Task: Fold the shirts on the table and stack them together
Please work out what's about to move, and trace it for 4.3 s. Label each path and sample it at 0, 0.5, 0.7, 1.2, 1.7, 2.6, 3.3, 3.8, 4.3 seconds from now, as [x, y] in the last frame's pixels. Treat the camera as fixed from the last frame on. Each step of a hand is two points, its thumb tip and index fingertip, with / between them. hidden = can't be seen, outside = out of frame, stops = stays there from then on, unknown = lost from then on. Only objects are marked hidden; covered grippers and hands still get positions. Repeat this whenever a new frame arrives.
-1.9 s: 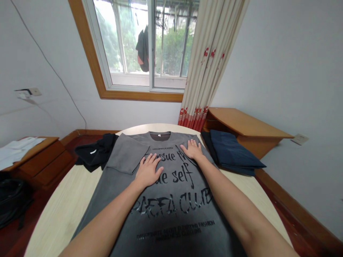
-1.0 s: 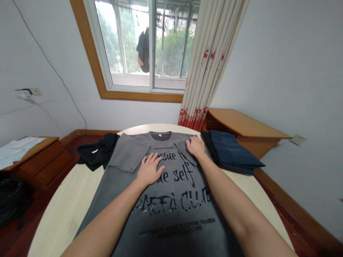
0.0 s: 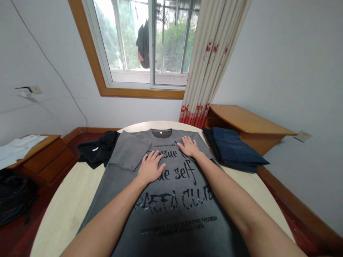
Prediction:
gray printed T-shirt: [165, 186] [165, 189] [165, 188] [165, 187] [164, 187] [167, 194] [165, 208] [167, 208] [174, 208]
right hand: [180, 142]/[184, 137] [181, 147]/[182, 147] [183, 146]/[183, 146] [182, 145]/[185, 146] [188, 139]/[195, 135] [190, 153]/[195, 148] [180, 168]/[179, 163] [180, 171]/[178, 166] [180, 171]/[178, 165]

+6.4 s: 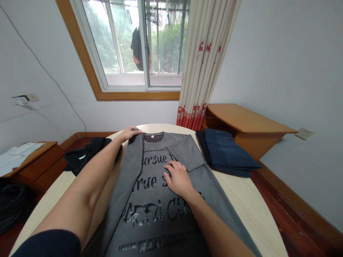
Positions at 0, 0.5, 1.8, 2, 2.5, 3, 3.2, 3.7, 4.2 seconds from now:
gray printed T-shirt: [162, 196] [161, 195] [162, 196] [162, 195] [163, 191] [163, 189] [163, 189] [160, 186] [160, 179]
left hand: [142, 131]/[139, 134] [145, 139]/[142, 137] [138, 136]/[134, 136] [138, 136]/[135, 138] [136, 134]/[135, 135] [136, 133]/[135, 134] [136, 133]/[135, 134] [136, 130]/[135, 130] [132, 123]/[131, 123]
right hand: [165, 174]/[164, 168] [165, 173]/[164, 168] [165, 173]/[164, 167] [165, 173]/[164, 167] [164, 169]/[162, 160] [184, 139]/[186, 135] [188, 141]/[191, 138] [189, 132]/[189, 131] [190, 131]/[189, 128]

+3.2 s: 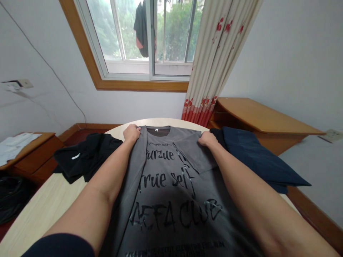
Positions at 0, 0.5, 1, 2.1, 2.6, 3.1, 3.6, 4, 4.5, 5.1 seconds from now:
gray printed T-shirt: [170, 194] [167, 190] [167, 183] [169, 189] [168, 216] [181, 243] [181, 235] [181, 241] [177, 216] [175, 205]
left hand: [140, 128]/[138, 129] [140, 124]/[138, 125] [135, 117]/[133, 116] [139, 196]/[140, 174] [117, 239]/[117, 218] outside outside outside [156, 190]/[154, 170] [152, 150]/[146, 150]
right hand: [200, 140]/[203, 136] [201, 129]/[201, 128] [203, 129]/[203, 125] [192, 131]/[196, 129] [176, 184]/[176, 173] [179, 210]/[176, 205] [181, 213]/[178, 208] [181, 216]/[178, 212] [181, 216]/[178, 212] [174, 220]/[170, 210]

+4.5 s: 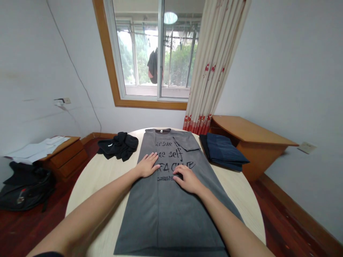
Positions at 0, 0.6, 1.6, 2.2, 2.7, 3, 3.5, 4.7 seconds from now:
gray printed T-shirt: [173, 180] [172, 177] [171, 173] [171, 171] [171, 172] [171, 171] [172, 172] [174, 179]
left hand: [160, 165]/[159, 156] [158, 145]/[154, 146] [150, 130]/[148, 131] [147, 127]/[145, 127] [155, 133]/[153, 130] [158, 134]/[155, 131] [157, 132]/[153, 129] [164, 200]/[163, 183]

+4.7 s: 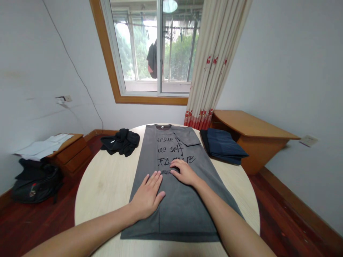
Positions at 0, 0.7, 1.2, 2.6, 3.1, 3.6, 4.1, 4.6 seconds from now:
gray printed T-shirt: [174, 173] [173, 173] [171, 173] [166, 173] [168, 171] [169, 168] stops
left hand: [165, 192]/[164, 177] [162, 170]/[162, 160] [164, 178]/[163, 165] stops
right hand: [171, 171]/[169, 168] [172, 171]/[169, 168] [172, 171]/[171, 169] [182, 179]/[183, 167] [191, 136]/[193, 141] [188, 133]/[187, 132] [177, 131]/[176, 128] [174, 135]/[177, 132]

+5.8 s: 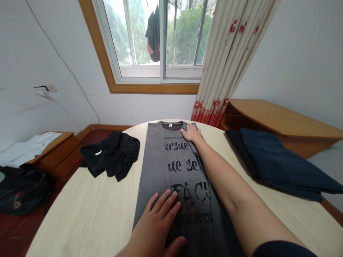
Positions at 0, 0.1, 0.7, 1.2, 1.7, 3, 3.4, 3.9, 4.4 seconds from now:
gray printed T-shirt: [180, 188] [180, 186] [184, 196] [190, 224] [191, 226] [190, 228] [188, 224] [186, 214] [183, 199]
left hand: [180, 242]/[183, 203] [179, 240]/[182, 203] [179, 236]/[182, 205] outside outside outside outside outside [177, 218]/[177, 194]
right hand: [183, 128]/[188, 124] [181, 129]/[187, 125] [189, 130]/[189, 129] [222, 185]/[214, 170] [224, 188]/[215, 173] [213, 204]/[205, 181] [195, 176]/[195, 161] [190, 141]/[192, 135] [188, 138]/[190, 132]

